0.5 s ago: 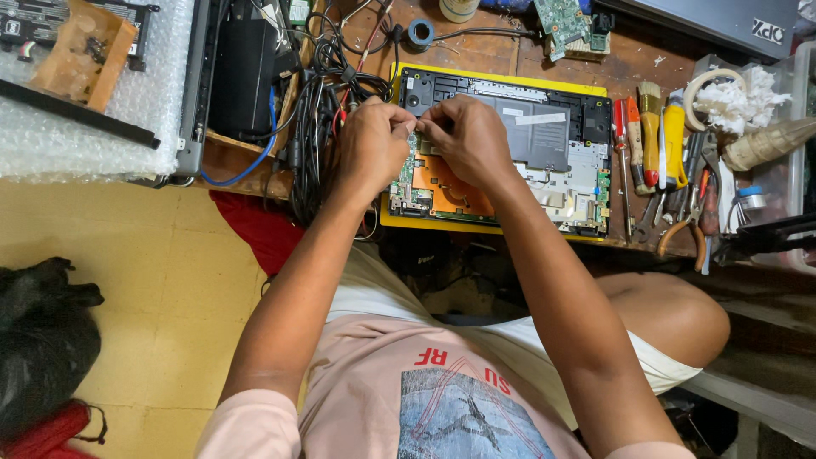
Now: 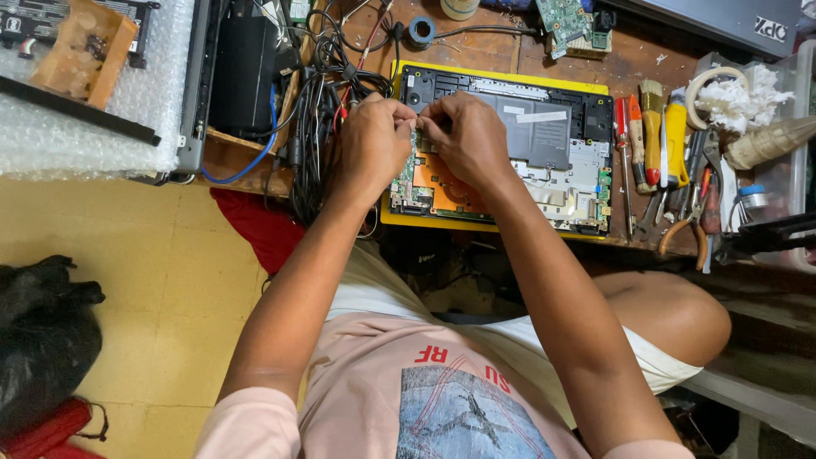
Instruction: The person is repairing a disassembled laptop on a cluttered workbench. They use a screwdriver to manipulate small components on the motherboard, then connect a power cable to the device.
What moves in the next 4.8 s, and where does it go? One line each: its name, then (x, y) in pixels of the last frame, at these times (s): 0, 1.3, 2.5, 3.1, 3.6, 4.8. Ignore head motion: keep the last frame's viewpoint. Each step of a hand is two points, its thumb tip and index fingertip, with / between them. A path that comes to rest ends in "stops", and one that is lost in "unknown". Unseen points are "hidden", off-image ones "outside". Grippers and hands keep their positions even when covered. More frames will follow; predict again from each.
right hand: (424, 121)/(424, 121) (425, 122)/(425, 125) (424, 128)/(425, 130) (422, 130)/(425, 129) (424, 129)/(424, 130) (448, 124)/(448, 127)

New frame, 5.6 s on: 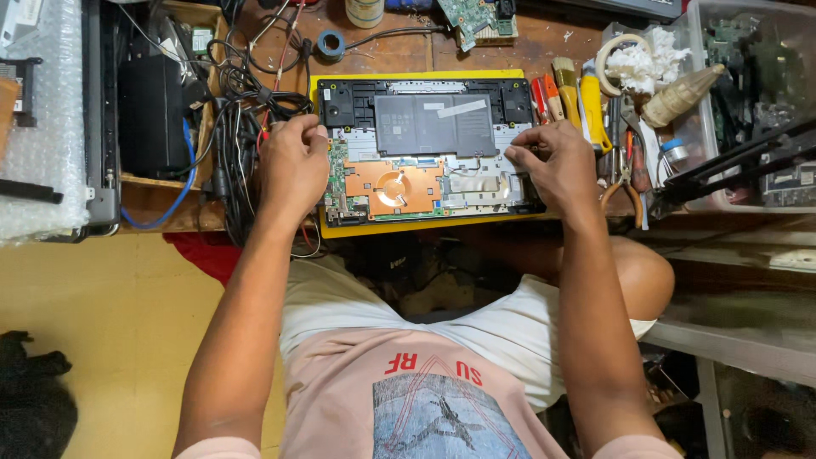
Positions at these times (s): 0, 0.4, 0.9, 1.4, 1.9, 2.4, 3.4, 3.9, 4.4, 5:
right hand: (509, 153)/(513, 144) (605, 110)/(609, 110) (501, 141)/(506, 134) (469, 171)/(475, 168) (497, 130)/(503, 135) (479, 135)/(470, 132) (465, 171)/(450, 157) (463, 166)/(449, 152) (467, 160)/(449, 155) (540, 109)/(529, 91)

